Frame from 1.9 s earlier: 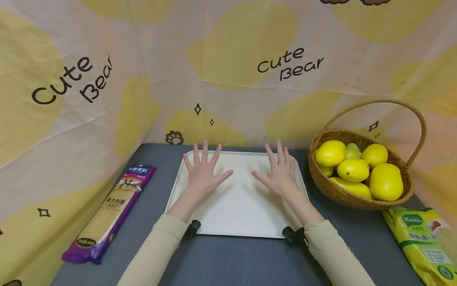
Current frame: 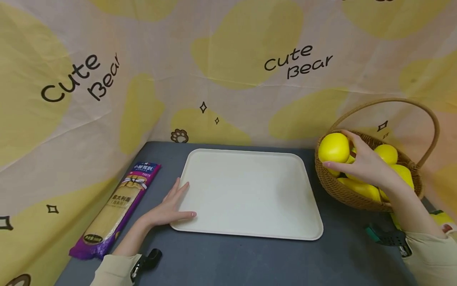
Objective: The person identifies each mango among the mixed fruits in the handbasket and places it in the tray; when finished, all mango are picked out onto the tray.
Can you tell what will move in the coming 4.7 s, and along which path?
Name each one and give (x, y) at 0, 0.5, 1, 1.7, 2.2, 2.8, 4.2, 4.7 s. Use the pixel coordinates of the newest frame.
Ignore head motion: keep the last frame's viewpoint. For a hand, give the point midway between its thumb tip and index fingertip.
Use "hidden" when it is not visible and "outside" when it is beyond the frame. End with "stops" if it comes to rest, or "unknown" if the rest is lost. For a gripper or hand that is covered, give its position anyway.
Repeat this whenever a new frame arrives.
yellow mango: (333, 149) (291, 161) (258, 169) (225, 172) (210, 167) stops
right hand: (333, 146) (289, 158) (256, 168) (223, 170) (208, 166) (206, 164) (228, 156) (265, 160)

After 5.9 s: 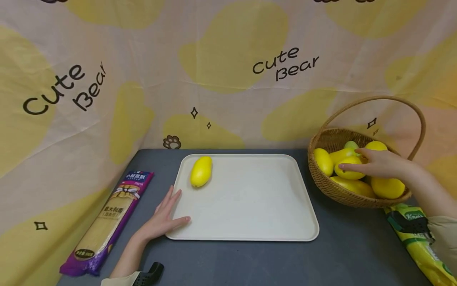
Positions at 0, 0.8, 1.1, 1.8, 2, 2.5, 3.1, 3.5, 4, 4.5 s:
yellow mango: (350, 168) (344, 167) (342, 168) (324, 158) (309, 157) (277, 165) (254, 169) (241, 173) (232, 172) (231, 172)
right hand: (349, 159) (339, 162) (338, 164) (319, 155) (304, 154) (272, 163) (250, 167) (237, 170) (227, 170) (226, 171)

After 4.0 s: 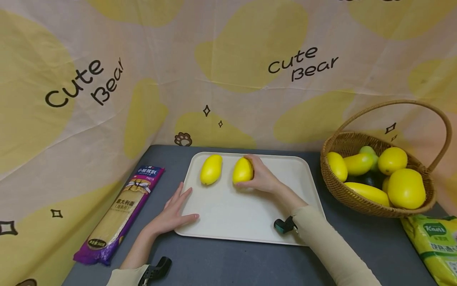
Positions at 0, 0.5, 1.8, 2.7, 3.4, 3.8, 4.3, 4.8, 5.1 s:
yellow mango: (406, 188) (406, 188) (406, 188) (406, 188) (407, 188) (407, 188) (398, 180) (353, 168) (329, 168)
right hand: (238, 170) (236, 170) (255, 164) (327, 165) (400, 180) (400, 182) (392, 172) (348, 165) (324, 165)

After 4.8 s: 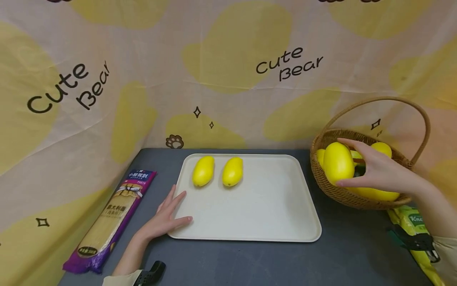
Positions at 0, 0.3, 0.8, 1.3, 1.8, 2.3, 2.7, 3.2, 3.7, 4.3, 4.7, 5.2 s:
yellow mango: (338, 164) (316, 164) (290, 169) (275, 172) (264, 172) (260, 172) stops
right hand: (335, 161) (312, 161) (285, 167) (270, 170) (260, 169) (254, 169) (254, 169) (254, 169) (265, 165) (304, 161) (347, 147) (381, 142)

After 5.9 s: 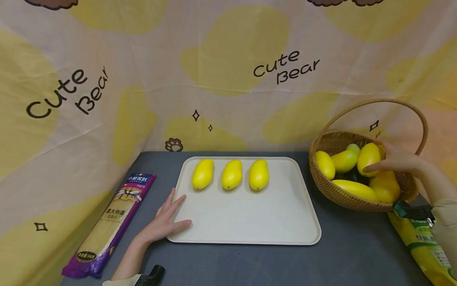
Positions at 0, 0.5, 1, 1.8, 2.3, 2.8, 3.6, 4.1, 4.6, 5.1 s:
yellow mango: (369, 160) (368, 159) (372, 152) (325, 164) (293, 174) (283, 175) stops
right hand: (367, 152) (365, 154) (368, 146) (324, 159) (289, 172) (280, 173) stops

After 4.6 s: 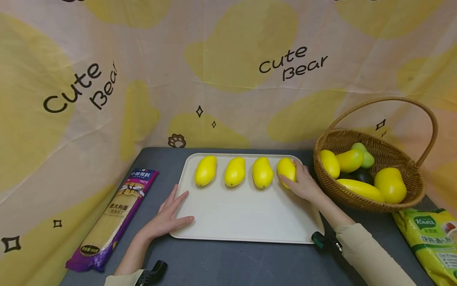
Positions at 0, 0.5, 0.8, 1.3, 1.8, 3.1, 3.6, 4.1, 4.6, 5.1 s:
yellow mango: (391, 185) (391, 185) (391, 185) (391, 185) (391, 185) (387, 184) (387, 182) (387, 181) (374, 160) (324, 167)
right hand: (285, 168) (284, 169) (286, 170) (289, 172) (293, 184) (381, 181) unknown

